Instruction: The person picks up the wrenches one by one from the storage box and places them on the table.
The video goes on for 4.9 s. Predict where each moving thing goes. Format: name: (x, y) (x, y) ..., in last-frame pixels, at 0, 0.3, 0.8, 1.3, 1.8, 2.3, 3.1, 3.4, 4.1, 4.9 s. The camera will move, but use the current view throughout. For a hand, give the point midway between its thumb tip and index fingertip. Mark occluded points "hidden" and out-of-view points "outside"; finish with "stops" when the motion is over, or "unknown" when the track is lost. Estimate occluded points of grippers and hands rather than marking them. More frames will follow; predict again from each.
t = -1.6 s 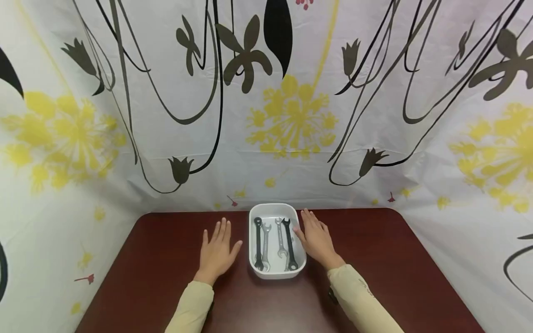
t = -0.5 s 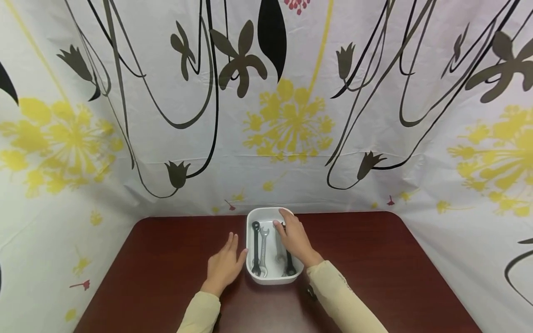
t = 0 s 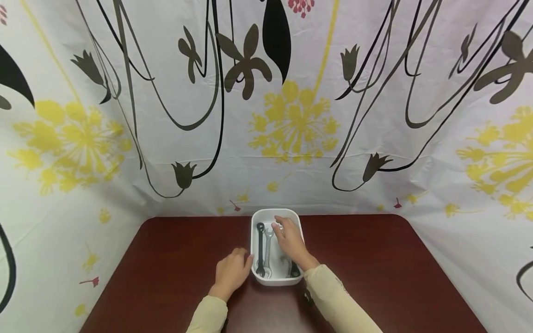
left hand: (254, 255) (256, 262) (258, 263) stops
right hand: (279, 220) (279, 222) (278, 226) (276, 231) (275, 235) (271, 242) (267, 248) (267, 249) (266, 251) (267, 254)

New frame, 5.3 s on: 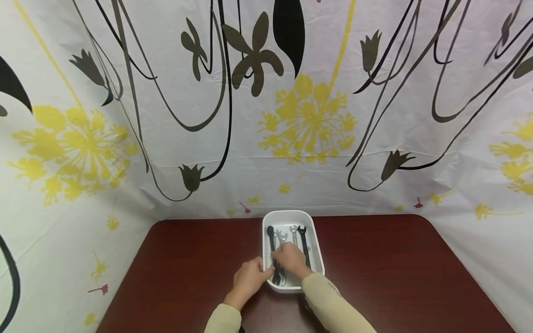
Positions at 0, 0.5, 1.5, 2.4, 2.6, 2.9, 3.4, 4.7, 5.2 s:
black combination wrench: (273, 253) (277, 254) (282, 236) (306, 229) (310, 230) (317, 233) (326, 238) (328, 252) (328, 253)
right hand: (281, 258) (285, 254) (287, 238) (310, 230) (315, 231) (323, 234) (333, 241) (335, 255) (336, 256)

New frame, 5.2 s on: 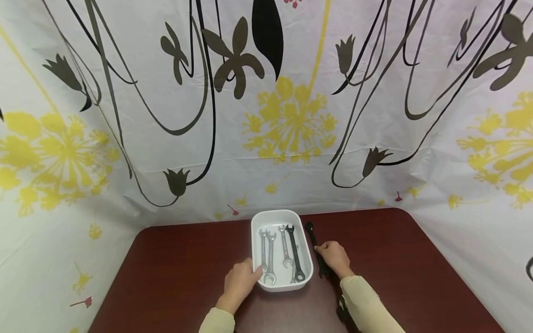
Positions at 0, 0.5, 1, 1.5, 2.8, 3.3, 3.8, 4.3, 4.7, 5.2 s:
right hand: (323, 252) (323, 251) (323, 251) (326, 246) (293, 231) (280, 238) (279, 244) (277, 250) (277, 251) (276, 255)

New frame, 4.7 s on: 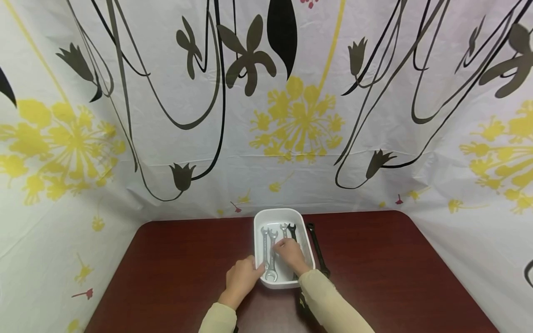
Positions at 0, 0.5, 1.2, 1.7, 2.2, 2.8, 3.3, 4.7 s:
large silver open-end wrench: (272, 255) (272, 255) (272, 255) (273, 255) (275, 255) (275, 255) (276, 252) (282, 239)
right hand: (280, 249) (278, 253) (278, 259) (280, 260) (279, 260) (279, 258) (282, 256) (285, 242)

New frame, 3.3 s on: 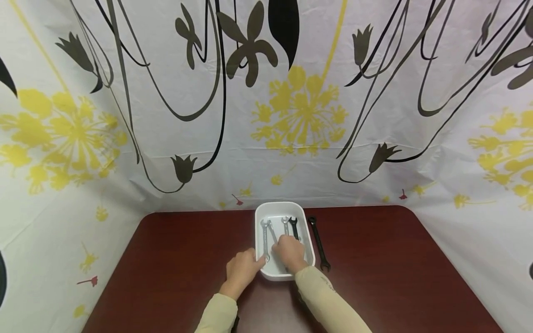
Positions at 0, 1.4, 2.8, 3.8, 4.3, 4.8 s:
large silver open-end wrench: (277, 245) (282, 233) (315, 229) (330, 241) stops
right hand: (283, 250) (286, 236) (319, 229) (336, 244) stops

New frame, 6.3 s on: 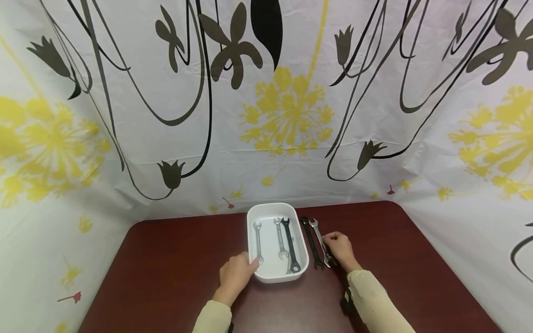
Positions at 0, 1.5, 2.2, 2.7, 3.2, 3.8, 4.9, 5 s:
right hand: (330, 239) (278, 221) (267, 230) (265, 237) (264, 247) (264, 251) stops

